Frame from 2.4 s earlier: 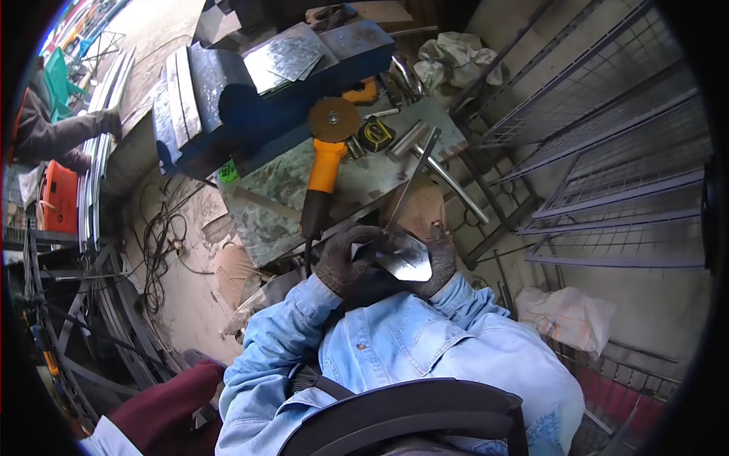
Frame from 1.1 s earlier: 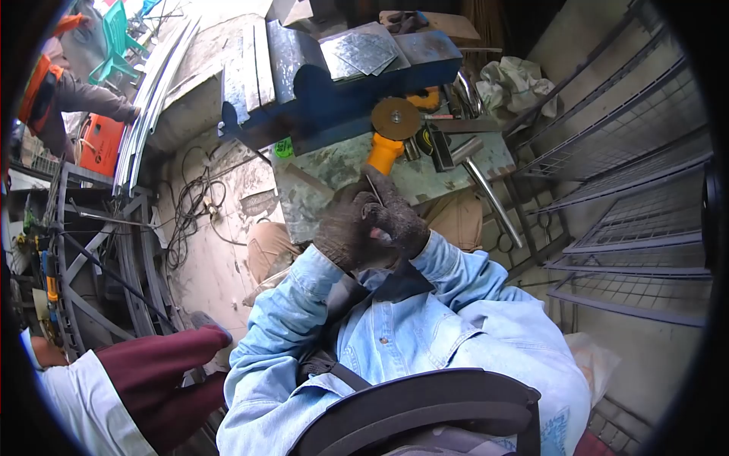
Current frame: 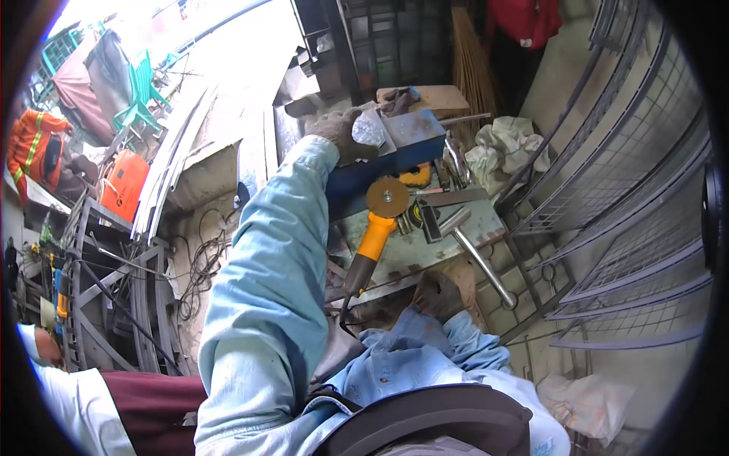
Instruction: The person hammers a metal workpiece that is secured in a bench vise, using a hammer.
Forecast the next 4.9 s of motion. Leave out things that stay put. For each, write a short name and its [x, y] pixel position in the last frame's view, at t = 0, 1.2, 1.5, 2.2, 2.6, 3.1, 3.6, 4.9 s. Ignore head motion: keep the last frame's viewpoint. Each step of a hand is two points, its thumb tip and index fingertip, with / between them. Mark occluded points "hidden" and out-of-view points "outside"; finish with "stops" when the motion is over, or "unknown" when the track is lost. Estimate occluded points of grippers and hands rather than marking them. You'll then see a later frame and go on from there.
shiny scribed metal plate: [368, 129] [363, 114] [371, 240] [242, 154] [247, 160] [248, 168] stops
left hand: [372, 152]/[357, 110] [360, 147]/[350, 91] [362, 276]/[358, 204] [249, 253]/[255, 232] [247, 209]/[222, 182] [271, 202]/[250, 176] [239, 204]/[231, 195] [175, 206]/[184, 202]
right hand: [423, 288]/[427, 275] [427, 282]/[433, 267] [376, 288]/[396, 204] [245, 183]/[238, 128] [253, 189]/[242, 143] [252, 195]/[242, 144] [248, 197]/[243, 144] [254, 195]/[244, 149]

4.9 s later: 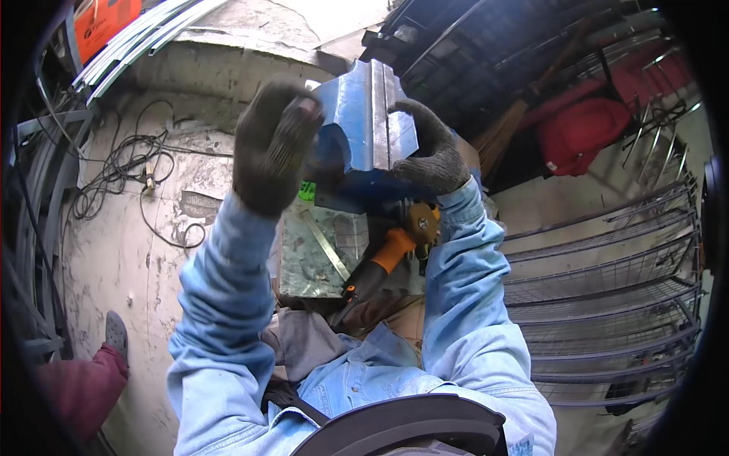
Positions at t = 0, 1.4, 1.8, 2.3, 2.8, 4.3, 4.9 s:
left hand: [301, 102]/[309, 105] [256, 130]/[274, 135] [269, 117]/[279, 127] [273, 126]/[278, 119] [274, 127]/[280, 119] [378, 183]/[383, 138] [371, 183]/[373, 131]
right hand: [396, 172]/[397, 105] [388, 174]/[398, 105] [387, 174]/[400, 104] [387, 173]/[400, 104] [385, 174]/[401, 103] [442, 225]/[461, 198] [340, 267]/[340, 266]

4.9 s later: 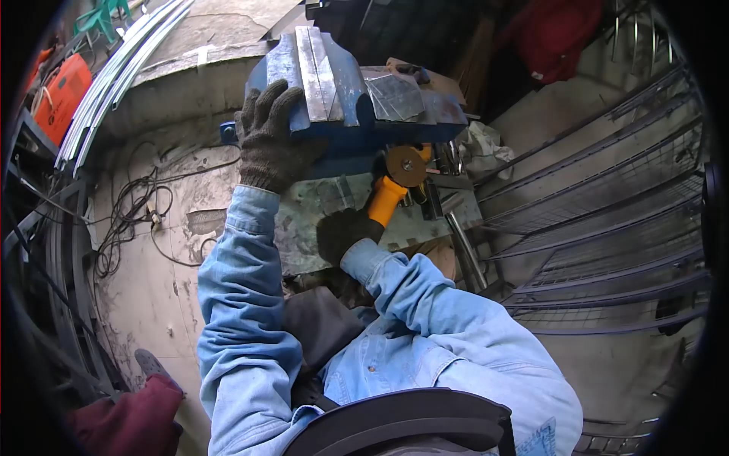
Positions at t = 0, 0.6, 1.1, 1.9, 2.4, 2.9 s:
flat steel bar: [301, 213] [301, 213] [315, 222] [387, 51] [404, 52] [392, 69]
left hand: [321, 140]/[299, 90] [318, 142]/[298, 90] [298, 150]/[291, 96] [317, 145]/[292, 94] stops
right hand: [332, 234]/[334, 233] [323, 222]/[322, 208] [352, 225]/[347, 215] [414, 83]/[409, 69] [408, 93]/[409, 72] [409, 92]/[403, 74]

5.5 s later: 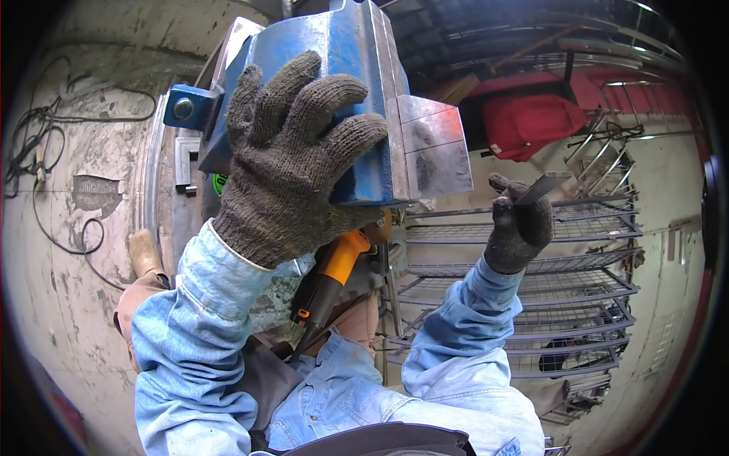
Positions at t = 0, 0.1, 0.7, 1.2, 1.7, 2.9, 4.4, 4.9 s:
flat steel bar: [539, 190] [486, 188] [529, 182] [538, 182] [540, 183] [393, 79] [422, 59] [426, 61]
right hand: [488, 201]/[501, 184] [486, 201]/[499, 183] [492, 196]/[505, 183] [491, 195]/[506, 180] [490, 192]/[505, 175] [416, 117]/[415, 100] [420, 110]/[421, 89] [427, 111]/[428, 89]

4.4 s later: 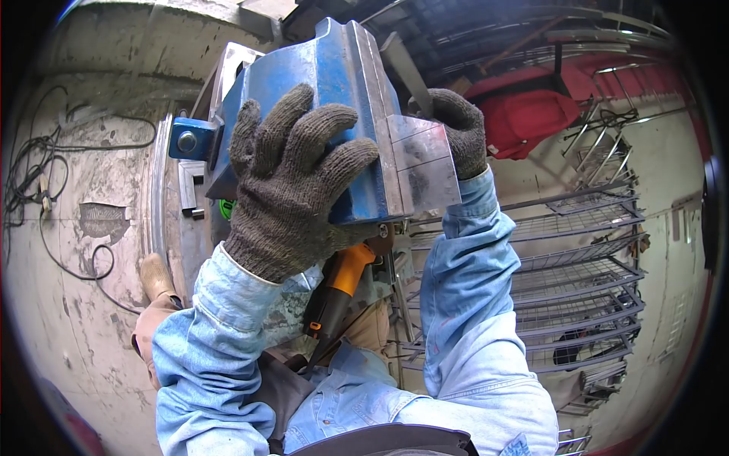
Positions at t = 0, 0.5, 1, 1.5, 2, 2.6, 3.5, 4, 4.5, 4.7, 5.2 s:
flat steel bar: [408, 75] [412, 77] [419, 76] [412, 81] [413, 88] [429, 81] [414, 81] [426, 67] [396, 60] [383, 43] [387, 48]
left hand: [350, 203]/[351, 145] [373, 227]/[362, 153] [375, 225]/[363, 151] unknown
right hand: [409, 125]/[409, 105] [416, 125]/[416, 103] [422, 122]/[424, 102] [419, 125]/[420, 105] [416, 130]/[430, 98] [419, 125]/[425, 106] [419, 128]/[418, 113] [415, 123]/[419, 100] [386, 109]/[392, 88] [385, 106]/[387, 89] [404, 100]/[400, 90]

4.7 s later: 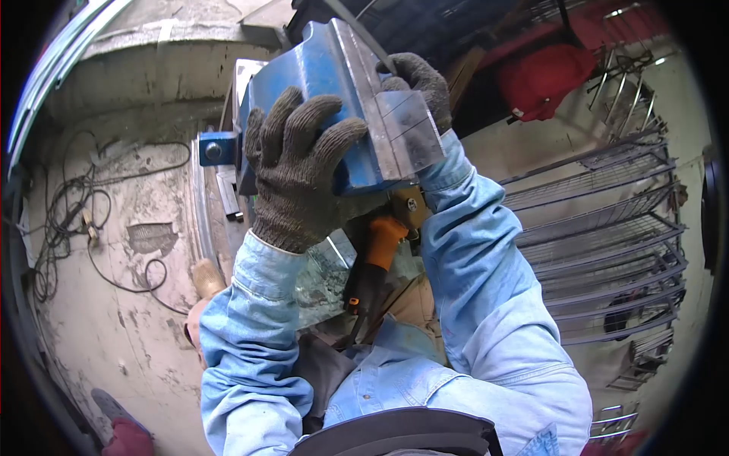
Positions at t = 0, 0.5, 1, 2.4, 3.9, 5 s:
flat steel bar: [361, 32] [361, 37] [470, 52] [498, 116] [418, 19] [417, 28]
left hand: [362, 183]/[356, 125] [375, 186]/[361, 130] [366, 200]/[359, 140] [377, 193]/[353, 142] [339, 191]/[323, 117] [328, 179]/[331, 127]
right hand: [378, 87]/[377, 71] [391, 78]/[387, 69] [454, 108]/[458, 88] [476, 149]/[490, 126] [406, 65]/[408, 57] [408, 90]/[411, 87]

